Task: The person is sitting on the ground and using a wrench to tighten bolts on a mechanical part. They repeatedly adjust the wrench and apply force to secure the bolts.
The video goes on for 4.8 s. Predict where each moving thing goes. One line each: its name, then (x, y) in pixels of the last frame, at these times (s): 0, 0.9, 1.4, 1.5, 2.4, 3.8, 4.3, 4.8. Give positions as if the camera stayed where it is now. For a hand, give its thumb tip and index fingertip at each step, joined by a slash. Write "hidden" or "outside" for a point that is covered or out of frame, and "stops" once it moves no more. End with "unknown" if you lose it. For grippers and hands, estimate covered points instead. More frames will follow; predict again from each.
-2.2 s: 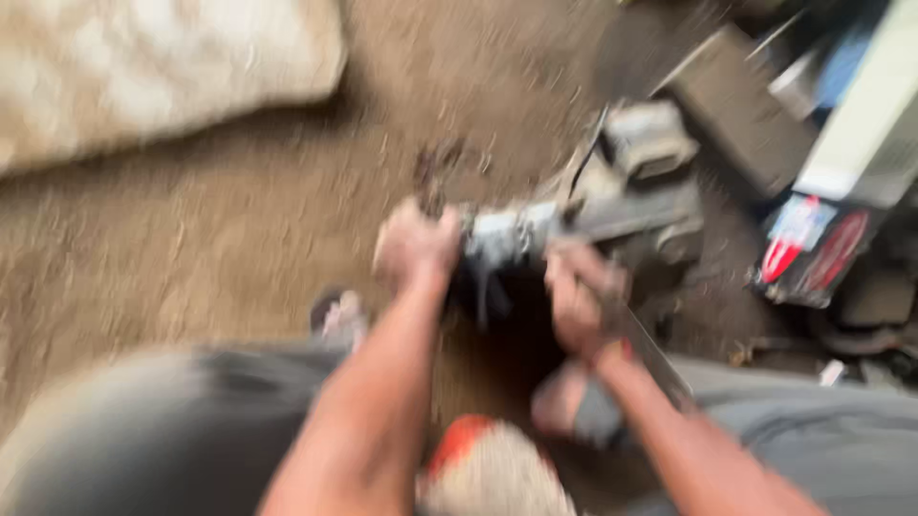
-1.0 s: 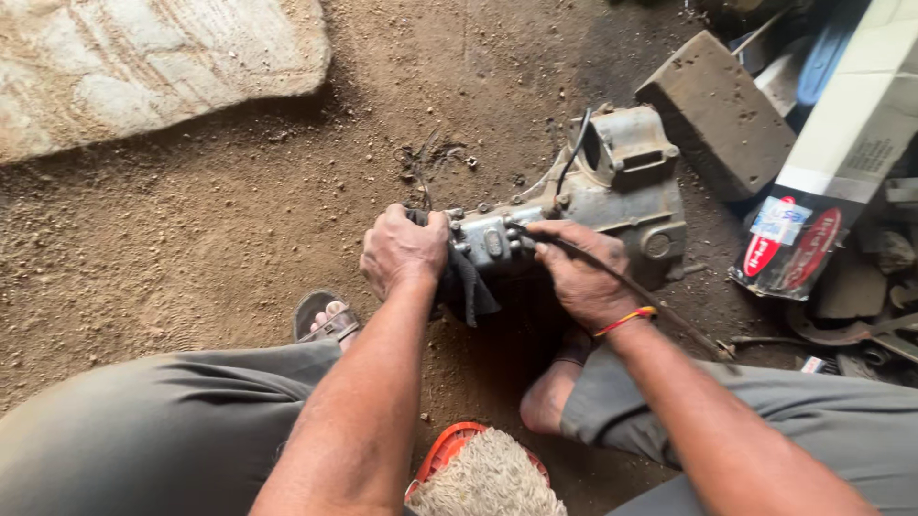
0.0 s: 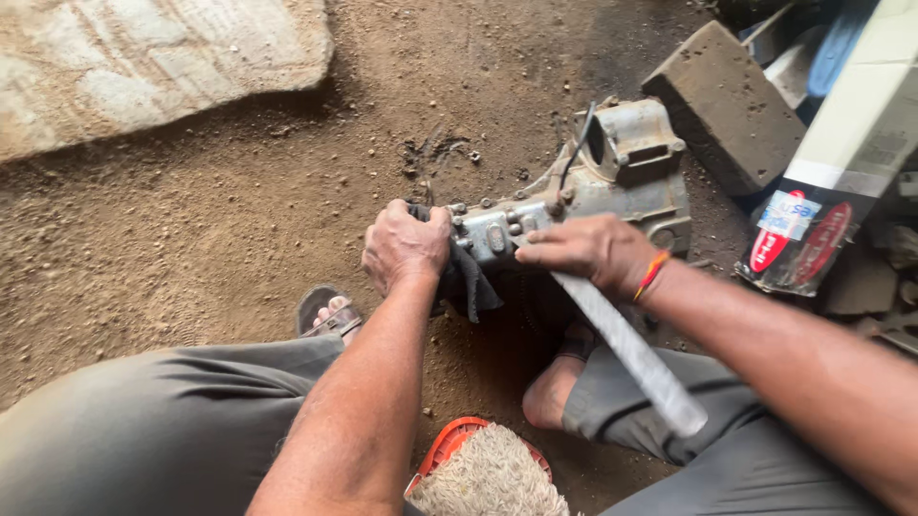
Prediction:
long flat metal blade: (620, 337) (595, 335) (634, 241) (634, 237) (620, 269) (649, 122) (552, 344) (634, 197)
right hand: (548, 258)/(518, 253) (535, 252)/(517, 236) (539, 223)/(521, 214) (539, 228)/(521, 221) (511, 245)/(496, 231) (533, 193)/(527, 185) (511, 266)/(507, 258) (540, 203)/(539, 197)

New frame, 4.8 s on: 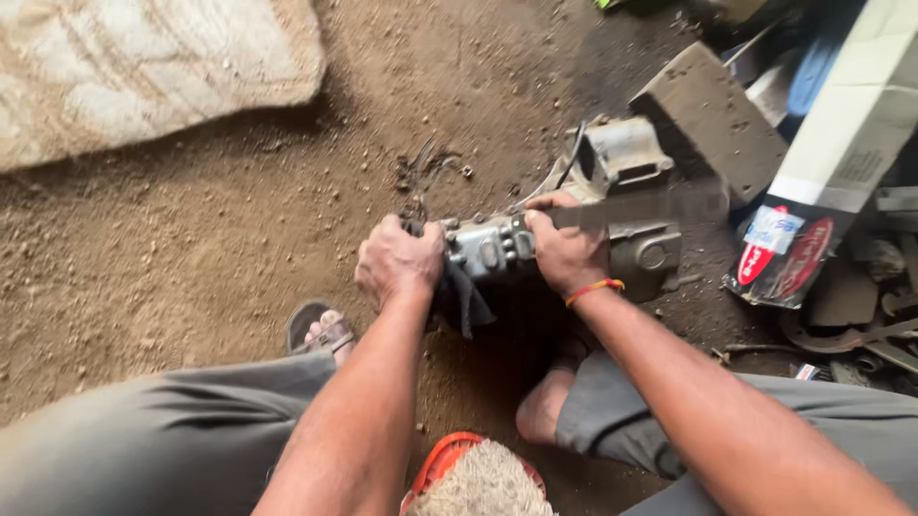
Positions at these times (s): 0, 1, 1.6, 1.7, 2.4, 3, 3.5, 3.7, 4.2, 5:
grey metal gearbox housing: (562, 229) (570, 226) (556, 208) (547, 204) (533, 200) (530, 198) (522, 211) (519, 216) (528, 221) (550, 214)
long flat metal blade: (624, 209) (610, 262) (708, 229) (697, 222) (696, 148) (748, 227) (691, 98) (640, 115) (608, 173) (479, 325)
left hand: (428, 226)/(410, 240) (432, 209)/(406, 213) (434, 175)/(406, 180) (432, 172)/(406, 178) (408, 163)/(409, 169) (398, 164)/(415, 161) (402, 279)/(409, 286) (398, 268)/(395, 272) (454, 235)/(448, 239) (494, 298)/(492, 323)
right hand: (531, 215)/(531, 210) (542, 262)/(540, 259) (589, 206)/(593, 197) (584, 200)/(589, 192) (610, 151)/(609, 152) (683, 186)/(673, 188) (633, 112)/(627, 120) (624, 107)/(623, 113) (666, 103)/(664, 86) (520, 276)/(514, 231)

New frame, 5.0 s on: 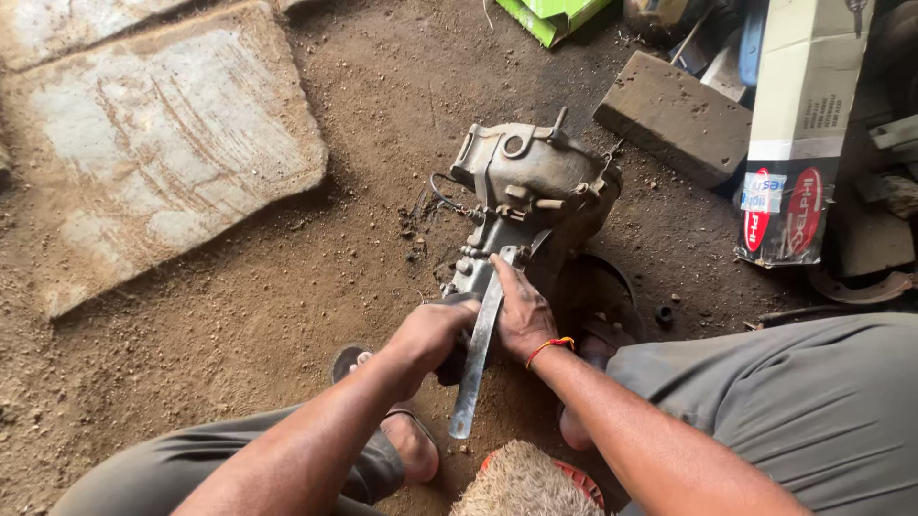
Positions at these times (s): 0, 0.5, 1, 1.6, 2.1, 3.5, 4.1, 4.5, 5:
long flat metal blade: (482, 341) (480, 364) (480, 383) (481, 369) (480, 367) (472, 367) (466, 364) stops
left hand: (471, 312)/(479, 335) (489, 345)/(481, 333) (440, 291)/(436, 284) (449, 315)/(430, 297) (448, 311)/(434, 295) stops
right hand: (511, 290)/(497, 252) (479, 292)/(493, 268) (478, 291)/(484, 269) (474, 291)/(478, 266) (473, 289)/(477, 264) (474, 284)/(478, 260) (468, 287)/(474, 260) stops

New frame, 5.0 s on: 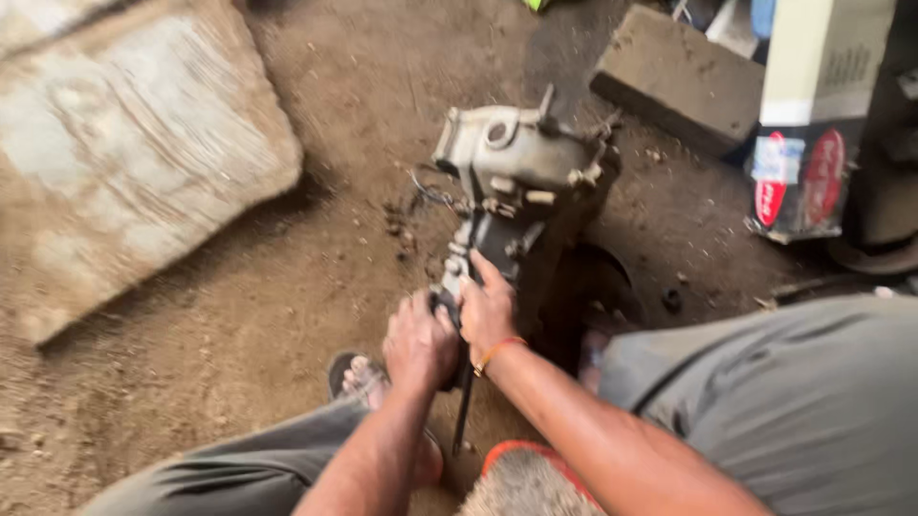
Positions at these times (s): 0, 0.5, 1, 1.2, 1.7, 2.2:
long flat metal blade: (468, 365) (476, 360) (503, 351) (511, 356) stops
right hand: (462, 289)/(469, 259) (470, 273)/(476, 243) (478, 272)/(481, 243) (479, 279)/(480, 251) (478, 273)/(480, 247) (483, 270)/(484, 244)

